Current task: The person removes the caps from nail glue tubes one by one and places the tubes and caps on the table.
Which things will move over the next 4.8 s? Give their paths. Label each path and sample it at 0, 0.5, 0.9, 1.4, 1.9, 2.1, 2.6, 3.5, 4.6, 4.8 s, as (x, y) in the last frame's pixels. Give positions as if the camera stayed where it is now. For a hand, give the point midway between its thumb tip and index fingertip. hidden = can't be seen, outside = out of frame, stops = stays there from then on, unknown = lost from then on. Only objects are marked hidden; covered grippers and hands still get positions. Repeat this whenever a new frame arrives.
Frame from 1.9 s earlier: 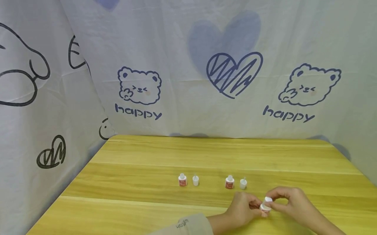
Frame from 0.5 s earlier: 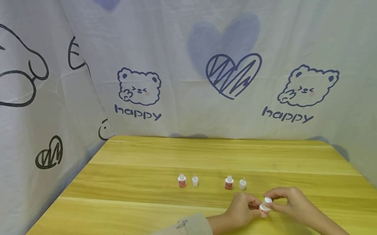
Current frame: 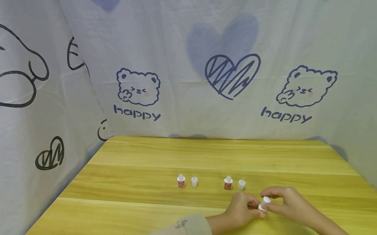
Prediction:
white nail glue brush cap: (266, 201) (267, 201) (267, 201) (268, 200) (269, 198) (269, 197) (271, 197) (273, 200) stops
right hand: (256, 197) (256, 199) (256, 198) (257, 195) (259, 194) (259, 194) (261, 194) (266, 196) stops

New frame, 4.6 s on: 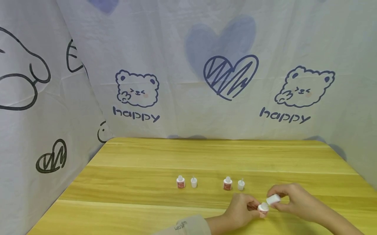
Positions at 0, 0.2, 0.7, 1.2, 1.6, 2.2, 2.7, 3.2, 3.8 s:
white nail glue brush cap: (273, 199) (274, 199) (278, 199) (281, 199) (285, 198) (286, 201) (282, 203) (278, 207) (276, 210)
right hand: (263, 199) (263, 198) (267, 198) (269, 196) (272, 196) (274, 196) (272, 200) (269, 204) (268, 207)

